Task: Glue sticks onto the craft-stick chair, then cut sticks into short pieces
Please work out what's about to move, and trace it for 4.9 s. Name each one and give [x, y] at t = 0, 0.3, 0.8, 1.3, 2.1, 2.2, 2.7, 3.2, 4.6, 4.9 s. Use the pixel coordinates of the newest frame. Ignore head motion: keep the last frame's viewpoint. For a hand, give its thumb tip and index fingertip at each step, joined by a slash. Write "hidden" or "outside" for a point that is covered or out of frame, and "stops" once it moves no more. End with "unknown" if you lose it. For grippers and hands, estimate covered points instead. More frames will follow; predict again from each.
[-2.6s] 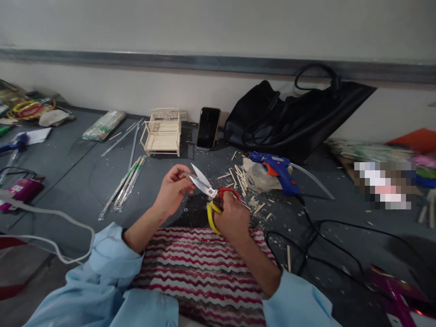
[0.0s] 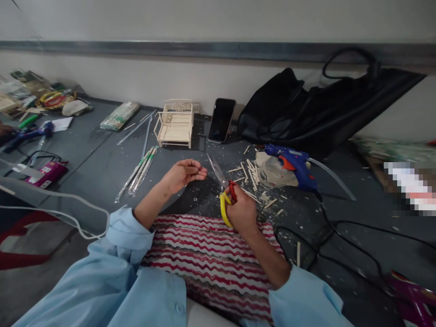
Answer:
short wooden stick: hidden hidden hidden [210, 174] [207, 167] [207, 167] [204, 166] [203, 168] [205, 169] [208, 169]
left hand: [200, 170]/[200, 167] [204, 171]/[207, 168] [212, 177]/[211, 175] [213, 171]/[207, 172] [208, 167]/[207, 165] [208, 167]/[206, 164] [208, 167]/[205, 164] [209, 170]/[199, 161] stops

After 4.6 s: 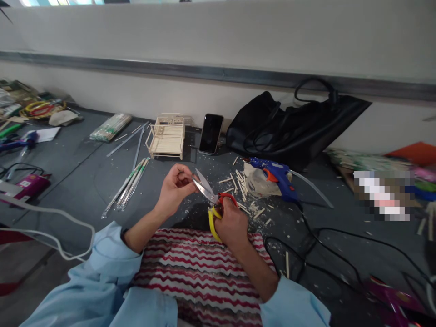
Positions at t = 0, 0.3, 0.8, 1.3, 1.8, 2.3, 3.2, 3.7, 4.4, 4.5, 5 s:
left hand: [199, 184]/[189, 175] [199, 182]/[190, 174] [197, 181]/[190, 172] [198, 182]/[192, 174] [198, 181]/[191, 174] [201, 183]/[193, 174] [198, 183]/[195, 168] [197, 185]/[195, 170] [199, 184]/[191, 172] [198, 182]/[192, 170] [197, 181]/[192, 166]

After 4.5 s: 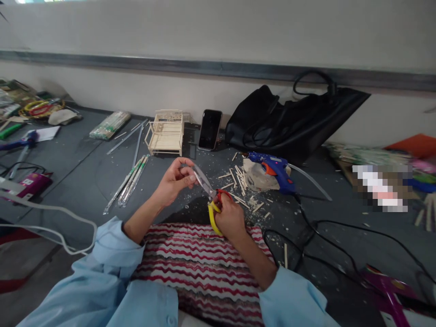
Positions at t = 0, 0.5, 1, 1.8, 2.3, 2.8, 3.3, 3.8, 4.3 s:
scissors with yellow and red handles: [213, 195] [212, 194] [213, 195] [212, 196] [220, 190] [218, 189] [225, 188] [237, 192] [236, 192]
left hand: [197, 177]/[191, 165] [196, 176]/[192, 161] [199, 178]/[192, 163] [198, 178]/[190, 166] [192, 176]/[190, 166] [170, 183]/[179, 181] [182, 177]/[187, 177] [206, 193]/[210, 193] [202, 198]/[207, 201]
right hand: [215, 205]/[214, 202] [215, 205]/[214, 200] [212, 204]/[215, 199] [213, 205]/[214, 203] [218, 200]/[217, 197] [217, 201]/[216, 197] [219, 198]/[218, 195] [225, 196]/[223, 195] [224, 197]/[223, 195]

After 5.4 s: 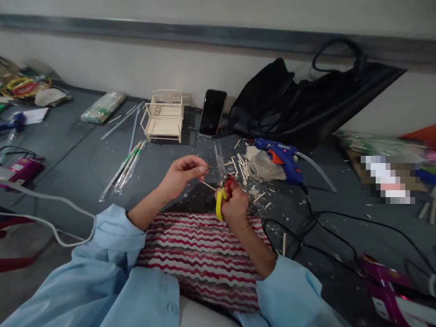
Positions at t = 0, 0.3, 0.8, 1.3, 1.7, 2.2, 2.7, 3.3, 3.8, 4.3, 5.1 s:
scissors with yellow and red handles: [223, 181] [219, 183] [217, 181] [215, 181] [211, 187] [209, 195] [212, 195] [213, 195] [214, 191] [211, 191] [207, 191]
pale wooden stick: hidden hidden hidden hidden hidden hidden hidden hidden [243, 178] [194, 150] [189, 158]
left hand: [206, 169]/[206, 167] [202, 165]/[201, 162] [200, 164]/[195, 155] [199, 164]/[192, 155] [196, 173]/[199, 169] [236, 181]/[235, 180] [247, 188]/[245, 192] [246, 188]/[250, 189] [249, 184]/[248, 182] [191, 154]/[194, 150] [183, 153]/[193, 159]
right hand: [219, 191]/[220, 184] [219, 192]/[220, 189] [217, 190]/[220, 187] [216, 190]/[220, 187] [217, 193]/[217, 191] [218, 197]/[219, 200] [220, 197]/[222, 201] [221, 197]/[223, 203] [220, 197]/[222, 199] unknown

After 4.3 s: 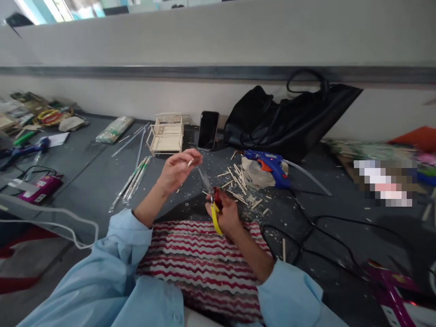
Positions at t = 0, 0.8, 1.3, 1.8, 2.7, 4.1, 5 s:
pale wooden stick: [191, 162] [187, 169] [200, 183] [202, 182] [206, 177] [198, 174] [198, 182]
left hand: [188, 165]/[191, 162] [182, 165]/[191, 170] [197, 181]/[203, 182] [197, 182]/[204, 181] [202, 177]/[209, 177] [203, 180]/[202, 186] [193, 184]/[200, 184]

